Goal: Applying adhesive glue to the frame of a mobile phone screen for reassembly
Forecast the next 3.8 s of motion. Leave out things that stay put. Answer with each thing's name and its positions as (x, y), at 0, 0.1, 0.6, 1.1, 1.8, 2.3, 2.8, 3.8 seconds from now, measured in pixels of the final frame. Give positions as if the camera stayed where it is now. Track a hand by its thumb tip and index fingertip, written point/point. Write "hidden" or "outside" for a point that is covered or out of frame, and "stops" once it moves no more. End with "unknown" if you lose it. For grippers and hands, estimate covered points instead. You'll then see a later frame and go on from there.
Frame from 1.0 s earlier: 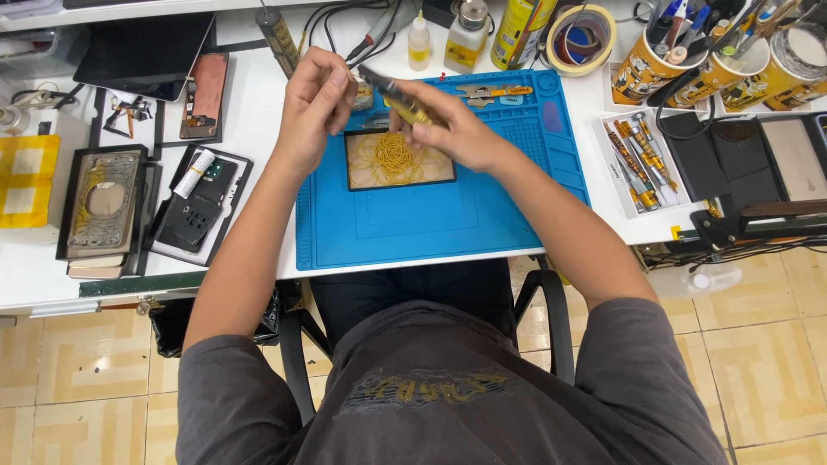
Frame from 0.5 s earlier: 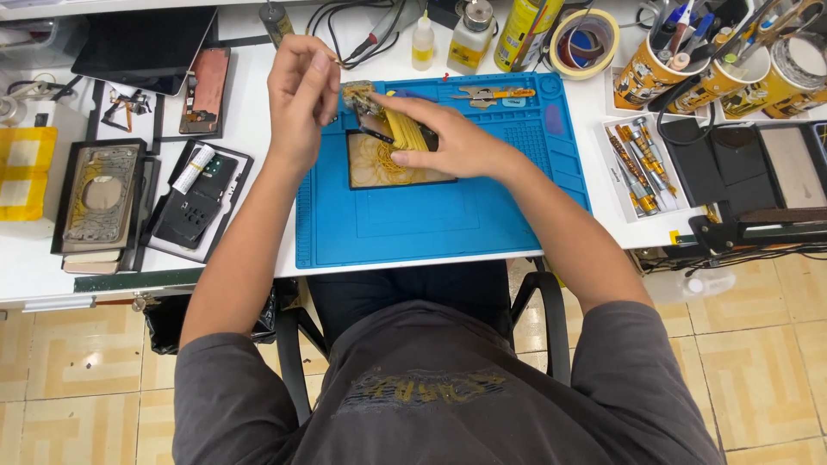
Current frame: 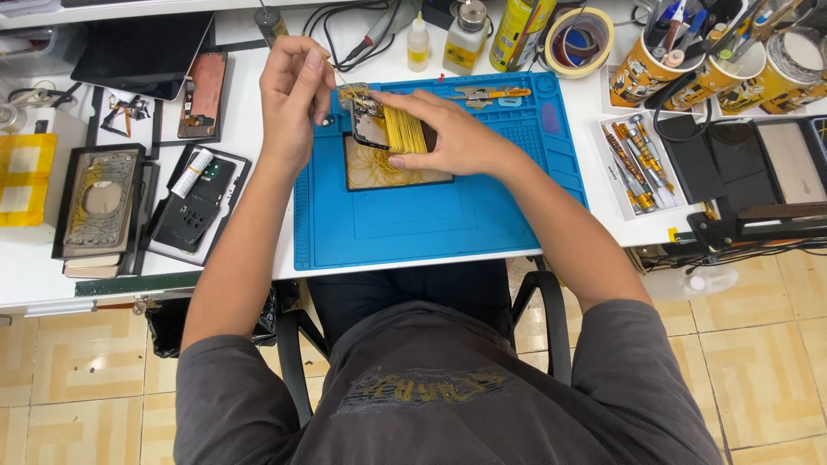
dark phone wrapped in yellow rubber bands: (398, 128) (396, 130) (396, 136) (434, 64) (422, 89) (371, 115) (394, 102) (399, 101)
thin metal pick tool: (341, 75) (341, 79) (370, 89) (381, 119) hidden hidden hidden hidden
left hand: (315, 53)/(324, 60) (316, 55)/(326, 60) (360, 84)/(364, 83) (380, 116)/(383, 116) (367, 86)/(391, 82) (339, 85)/(341, 78) (384, 97)/(370, 80) (379, 94)/(379, 97)
right hand: (391, 162)/(373, 93) (390, 163)/(373, 94) (392, 170)/(372, 105) (413, 94)/(435, 21) (403, 129)/(395, 56) (472, 66)/(378, 89) (414, 91)/(373, 112) (413, 93)/(398, 73)

